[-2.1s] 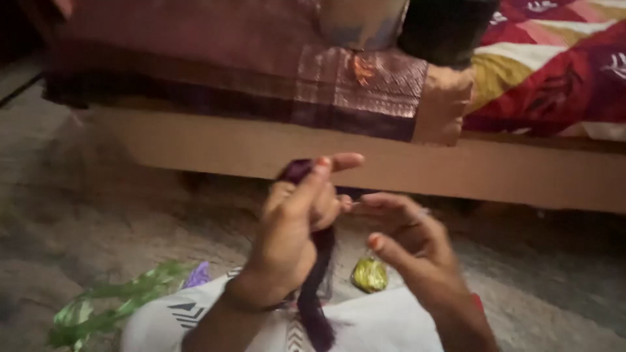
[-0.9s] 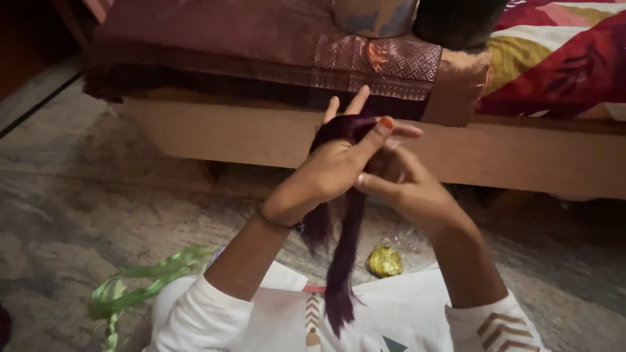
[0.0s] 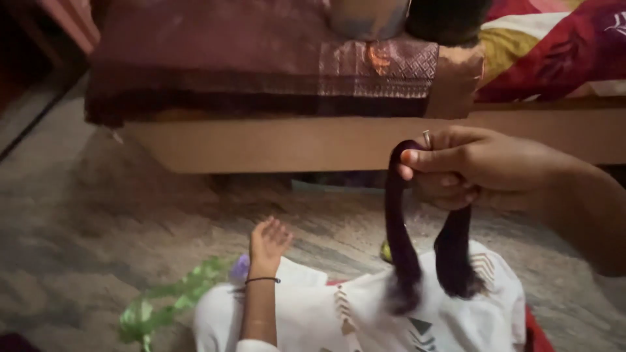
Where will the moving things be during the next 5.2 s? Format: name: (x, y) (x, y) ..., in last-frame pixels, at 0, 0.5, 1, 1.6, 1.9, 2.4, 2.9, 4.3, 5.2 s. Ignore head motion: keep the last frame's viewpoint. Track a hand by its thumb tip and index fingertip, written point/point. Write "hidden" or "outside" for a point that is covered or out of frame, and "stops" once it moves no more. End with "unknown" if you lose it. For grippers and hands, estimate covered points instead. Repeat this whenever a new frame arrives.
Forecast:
dark purple thread bundle: (403, 154) (384, 159) (376, 148) (338, 125) (342, 135) (371, 176) (375, 176) (359, 169) (358, 165)
left hand: (266, 223)/(271, 222) (382, 199)/(373, 228) (366, 98)/(412, 93) (376, 118)/(396, 103) (380, 127)/(402, 113) (390, 110)/(417, 102) (403, 110)/(429, 102) (374, 101)/(391, 100) (366, 96)/(382, 92)
right hand: (403, 152)/(402, 180) (386, 149)/(380, 167) (401, 208)/(376, 199) (425, 208)/(419, 200) (374, 161)/(366, 147) (397, 161)/(403, 157) (405, 171)/(412, 166) (389, 159)/(381, 147) (385, 160)/(376, 159)

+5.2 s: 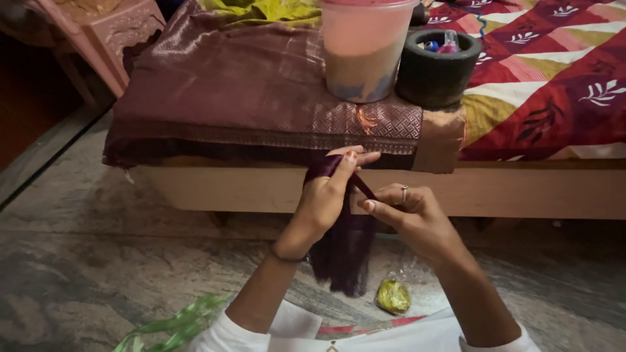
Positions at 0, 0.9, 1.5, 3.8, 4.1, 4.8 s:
dark purple thread bundle: (342, 210) (348, 217) (335, 216) (327, 190) (330, 191) (279, 186)
left hand: (348, 153)/(364, 147) (344, 149)/(367, 136) (361, 148)/(387, 123) (364, 171)/(377, 157) (370, 172)/(381, 157) (300, 138)/(314, 145)
right hand: (367, 206)/(360, 204) (388, 214)/(379, 218) (391, 348)/(354, 327) unknown

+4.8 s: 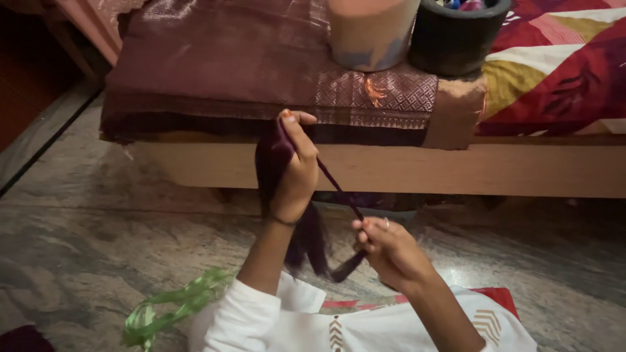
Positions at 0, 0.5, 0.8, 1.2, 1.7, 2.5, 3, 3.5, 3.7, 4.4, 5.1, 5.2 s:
dark purple thread bundle: (275, 166) (279, 163) (304, 179) (321, 178) (317, 166) (309, 165) (309, 165) (309, 162) (308, 161) (306, 161) (284, 177) (276, 178)
left hand: (295, 114)/(311, 122) (293, 113)/(311, 125) (330, 134)/(340, 148) (354, 135)/(363, 149) (353, 129)/(368, 136) (344, 129)/(363, 143) (337, 128)/(362, 142) (345, 129)/(356, 122) (338, 129)/(346, 118) (347, 136)/(354, 135) (313, 137)/(322, 143) (300, 134)/(312, 144)
right hand: (368, 224)/(361, 226) (388, 294)/(384, 298) (402, 241)/(397, 231) (360, 198)/(358, 193) (372, 194)/(365, 184) (372, 192)/(365, 195) (367, 189)/(366, 187) (368, 189)/(358, 185) (370, 193)/(363, 195) (442, 300)/(436, 289) (374, 223)/(369, 224) (380, 241)/(377, 242)

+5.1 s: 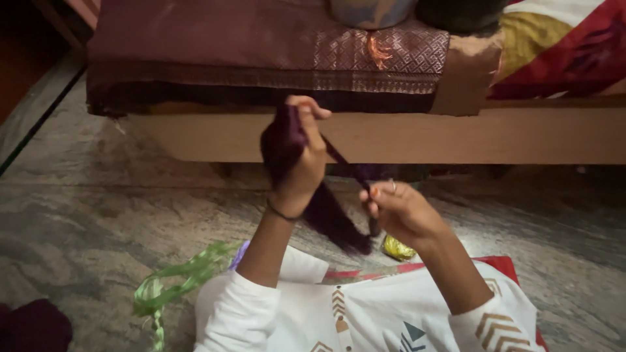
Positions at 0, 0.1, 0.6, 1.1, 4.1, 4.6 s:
dark purple thread bundle: (283, 147) (274, 148) (278, 149) (329, 179) (358, 239) (374, 211)
left hand: (312, 100)/(322, 108) (298, 98)/(312, 110) (294, 99)/(312, 120) (369, 145)/(371, 159) (289, 219)/(312, 235) (382, 156)/(410, 162)
right hand: (376, 195)/(371, 196) (382, 213)/(380, 214) (410, 263)/(403, 267) (369, 199)/(360, 173) (578, 334)/(579, 332) (420, 205)/(416, 196)

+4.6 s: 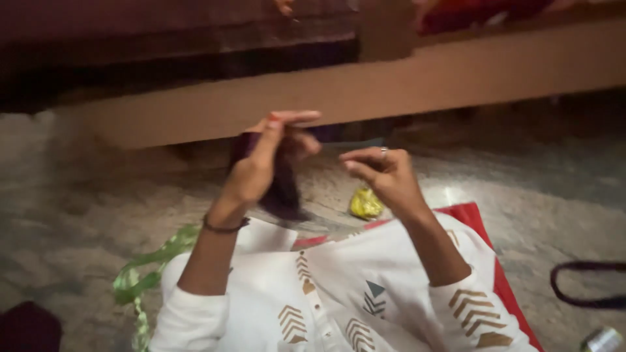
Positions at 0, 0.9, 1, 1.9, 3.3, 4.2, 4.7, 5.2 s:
dark purple thread bundle: (274, 176) (240, 189) (238, 192) (248, 184) (242, 186) (244, 182) (249, 180) (210, 134)
left hand: (271, 117)/(312, 120) (241, 100)/(283, 101) (236, 100)/(281, 101) (245, 96)/(287, 101) (247, 99)/(286, 106) (231, 93)/(265, 101) (234, 93)/(271, 101) (213, 88)/(254, 115)
right hand: (348, 166)/(345, 157) (274, 158)/(273, 150) (265, 161)/(259, 146) (270, 158)/(266, 155) (265, 158)/(268, 155) (271, 157)/(277, 153) (276, 158)/(278, 154) (328, 243)/(320, 239)

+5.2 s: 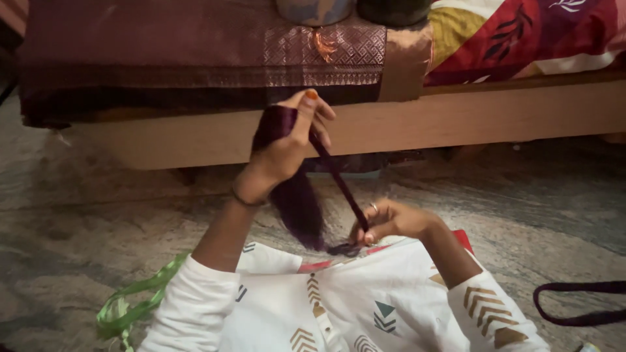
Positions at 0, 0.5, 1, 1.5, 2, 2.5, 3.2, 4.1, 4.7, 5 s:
dark purple thread bundle: (279, 137) (285, 142) (260, 148) (235, 147) (297, 159) (282, 146) (275, 136) (275, 138) (262, 137) (257, 140)
left hand: (313, 94)/(330, 119) (331, 118)/(337, 125) (288, 116)/(296, 105) (243, 89)/(258, 94) (332, 133)/(333, 115) (316, 93)/(323, 101) (298, 89)/(312, 103) (298, 96)/(314, 109) (293, 92)/(312, 113) (298, 97)/(310, 116)
right hand: (368, 241)/(359, 237) (384, 216)/(382, 203) (337, 177)/(332, 181) (393, 241)/(390, 243) (332, 174)/(330, 161) (329, 160)/(323, 147) (331, 160)/(326, 155) (337, 156)/(336, 152) (375, 273)/(359, 263) (400, 267)/(386, 244)

